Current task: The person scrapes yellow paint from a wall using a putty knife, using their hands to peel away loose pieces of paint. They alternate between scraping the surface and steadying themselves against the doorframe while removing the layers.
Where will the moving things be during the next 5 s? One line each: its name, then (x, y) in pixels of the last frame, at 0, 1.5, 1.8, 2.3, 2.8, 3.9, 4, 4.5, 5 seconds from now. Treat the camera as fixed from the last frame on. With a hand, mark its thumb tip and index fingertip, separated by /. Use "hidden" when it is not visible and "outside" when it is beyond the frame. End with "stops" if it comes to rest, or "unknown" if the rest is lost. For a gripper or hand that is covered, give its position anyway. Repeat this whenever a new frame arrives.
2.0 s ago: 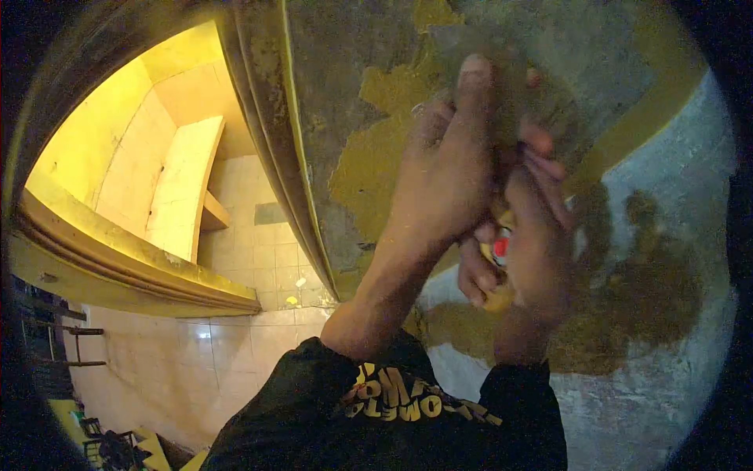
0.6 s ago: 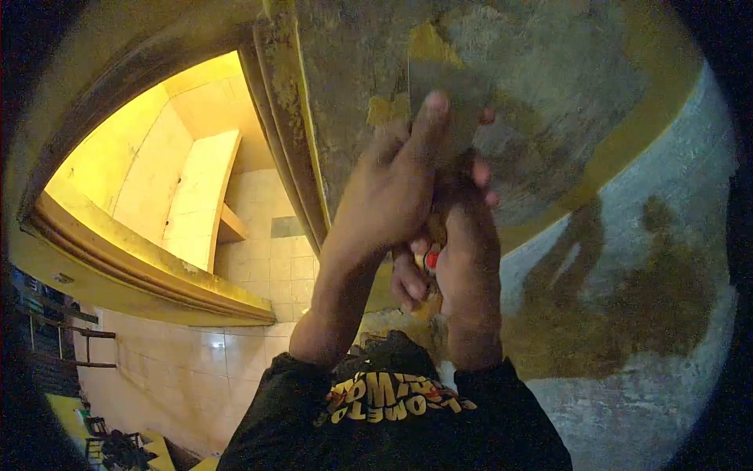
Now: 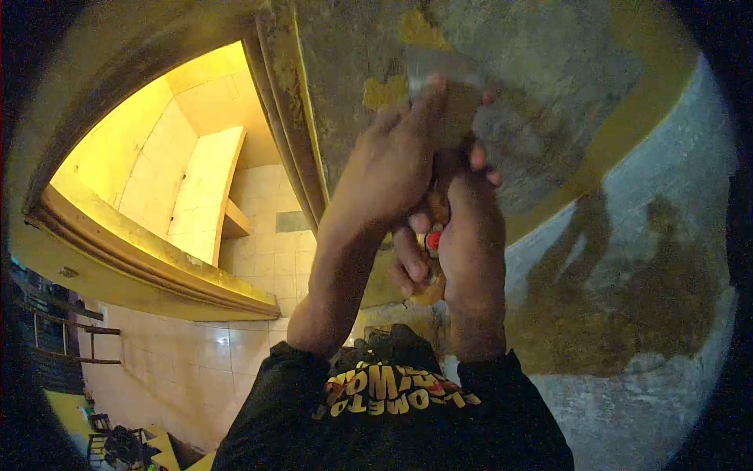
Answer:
putty knife with yellow handle: (447, 147) (516, 248) (500, 248) (486, 239) (473, 240) (458, 237) (466, 239) (460, 246) (487, 283)
left hand: (433, 80)/(453, 109) (290, 384)/(293, 393) (301, 320)/(301, 329) (313, 244)/(313, 244) (321, 217)/(320, 214) (305, 227)/(289, 213) (303, 224)/(289, 210) (303, 230)/(295, 212) (305, 225)/(311, 223)
right hand: (447, 150)/(420, 172) (477, 228)/(467, 234) (480, 242)/(478, 255) (488, 268)/(484, 257) (476, 255)/(480, 260) (447, 237)/(459, 240) (450, 239)/(460, 241) (449, 246)/(456, 253) (478, 283)/(472, 298)

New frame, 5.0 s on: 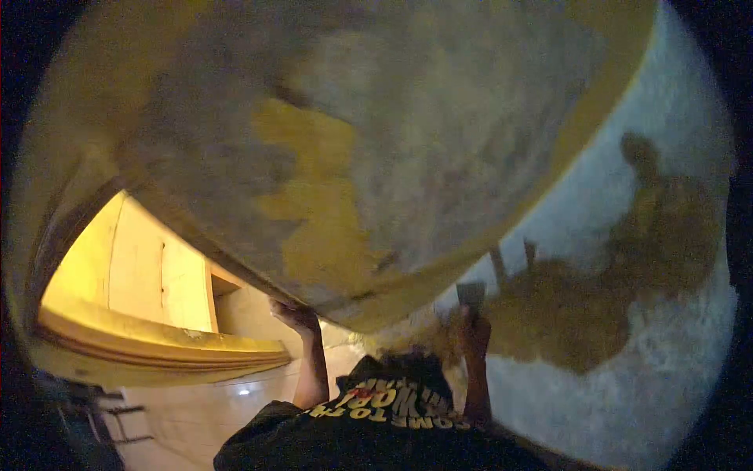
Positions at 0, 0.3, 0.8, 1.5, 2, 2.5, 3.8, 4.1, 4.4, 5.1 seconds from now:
putty knife with yellow handle: (472, 304) (467, 256) (436, 145) (412, 175) (377, 210) (359, 151) (400, 202) (408, 196) (356, 192) (353, 200)
right hand: (462, 308)/(461, 321) (447, 255)/(475, 258) (401, 154)/(467, 141) (363, 186)/(417, 181) (355, 214)/(403, 212) (345, 171)/(358, 165) (387, 220)/(389, 197) (364, 211)/(365, 202) (334, 199)/(343, 191) (325, 212)/(348, 228)

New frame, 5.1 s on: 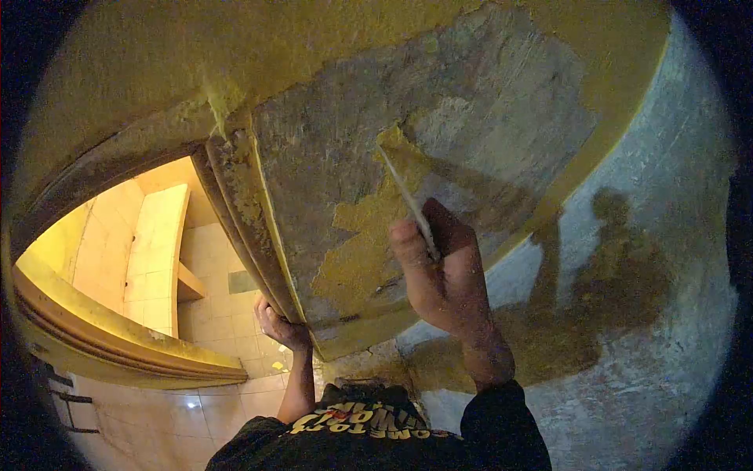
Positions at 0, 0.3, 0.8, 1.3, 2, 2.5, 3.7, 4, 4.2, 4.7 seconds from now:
putty knife with yellow handle: (421, 224) (402, 243) (376, 277) (351, 286) (360, 285) (362, 283) (417, 338) (379, 357) (379, 395) (308, 359)
left hand: (269, 308)/(274, 296) (271, 309)/(273, 297) (272, 308)/(273, 295) (274, 311)/(274, 298) (281, 302)/(279, 300) (277, 314)/(276, 307) (366, 365)/(337, 341) (416, 408)/(419, 373) (420, 415)/(434, 385) unknown
right hand: (398, 230)/(408, 248) (391, 269)/(398, 262) (376, 283)/(355, 309) (357, 294)/(344, 346) (366, 289)/(351, 346) (368, 288)/(333, 327) (419, 354)/(412, 348) (394, 364)/(378, 363) (392, 387)/(377, 390) (516, 250)/(511, 233)

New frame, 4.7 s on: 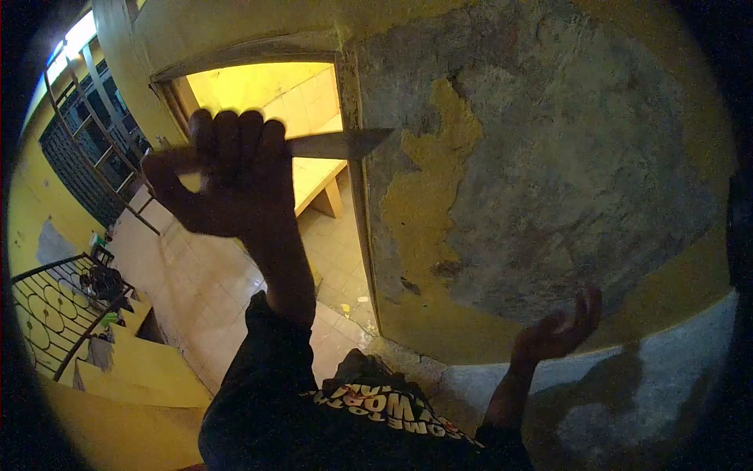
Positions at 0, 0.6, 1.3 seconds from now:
putty knife with yellow handle: (294, 147) (313, 127) (323, 126)
left hand: (155, 159)/(201, 163) (187, 123)/(205, 98) (195, 135)/(215, 148)
right hand: (561, 306)/(570, 290) (558, 286)/(580, 272) (557, 288)/(580, 273)

